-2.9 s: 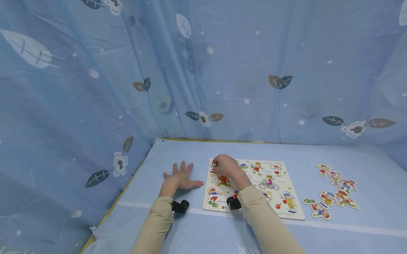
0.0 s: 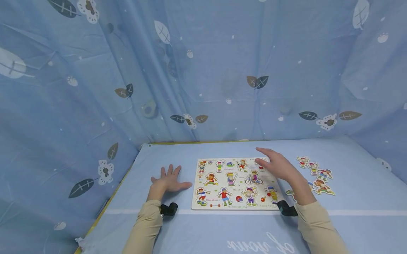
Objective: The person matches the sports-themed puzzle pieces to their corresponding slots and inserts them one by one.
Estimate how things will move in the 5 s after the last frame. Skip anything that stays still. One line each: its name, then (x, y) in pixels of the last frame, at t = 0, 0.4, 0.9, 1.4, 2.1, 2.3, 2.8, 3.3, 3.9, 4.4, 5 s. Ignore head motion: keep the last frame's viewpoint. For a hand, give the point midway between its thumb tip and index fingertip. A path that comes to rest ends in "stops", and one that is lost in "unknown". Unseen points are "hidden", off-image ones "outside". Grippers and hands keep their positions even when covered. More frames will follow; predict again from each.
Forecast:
red-shirted child puzzle piece: (303, 162) (303, 162) (303, 162) (303, 161) (302, 161) (300, 159) (292, 155) (271, 158) (262, 165) stops
right hand: (254, 155) (274, 151) (299, 158) (301, 165) (301, 165) (299, 162) (289, 158) (269, 160) (259, 167) stops

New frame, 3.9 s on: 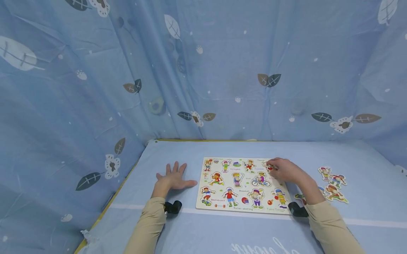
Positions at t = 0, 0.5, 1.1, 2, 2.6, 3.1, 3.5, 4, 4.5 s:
right hand: (267, 169) (267, 168) (267, 169) (279, 168) (307, 164) (323, 174) (324, 176) stops

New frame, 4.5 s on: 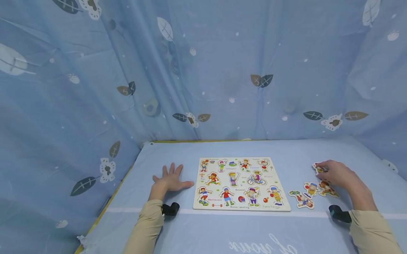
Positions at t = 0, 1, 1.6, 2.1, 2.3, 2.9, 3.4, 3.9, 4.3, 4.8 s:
green-shirted badminton player puzzle piece: (319, 169) (291, 158) (257, 150) (232, 148) (226, 154) (223, 165) stops
right hand: (317, 174) (287, 162) (254, 154) (229, 152) (223, 157) (219, 168) (217, 169) (218, 168) (218, 165) (226, 161)

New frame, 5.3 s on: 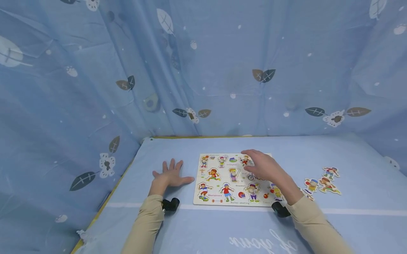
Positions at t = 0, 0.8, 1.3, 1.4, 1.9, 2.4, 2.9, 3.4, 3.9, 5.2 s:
roller skater puzzle piece: (330, 172) (330, 172) (330, 172) (330, 172) (330, 172) (331, 172) (330, 171) (330, 170) (327, 167) (285, 182)
right hand: (242, 160) (266, 155) (297, 147) (303, 148) (325, 161) (329, 173) (329, 172) (330, 172) (327, 170) (280, 188)

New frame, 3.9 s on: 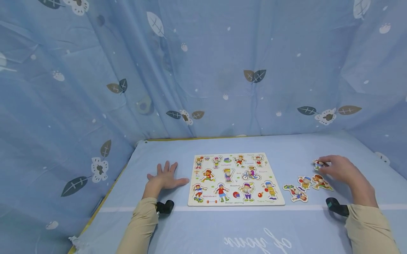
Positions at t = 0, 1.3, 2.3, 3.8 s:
roller skater puzzle piece: (319, 164) (278, 181) (271, 189) (207, 185)
right hand: (319, 168) (274, 187) (270, 196) (205, 189)

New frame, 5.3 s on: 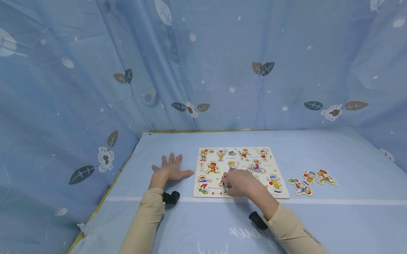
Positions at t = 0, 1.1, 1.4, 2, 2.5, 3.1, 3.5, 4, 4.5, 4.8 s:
blue-capped table tennis player puzzle piece: (309, 177) (309, 177) (309, 177) (309, 177) (309, 177) (309, 177) (309, 175) (307, 170) (304, 167) (299, 164)
right hand: (229, 190) (225, 184) (224, 185) (233, 165) (293, 146) (312, 173) (307, 179) (302, 172) (300, 170) (296, 168)

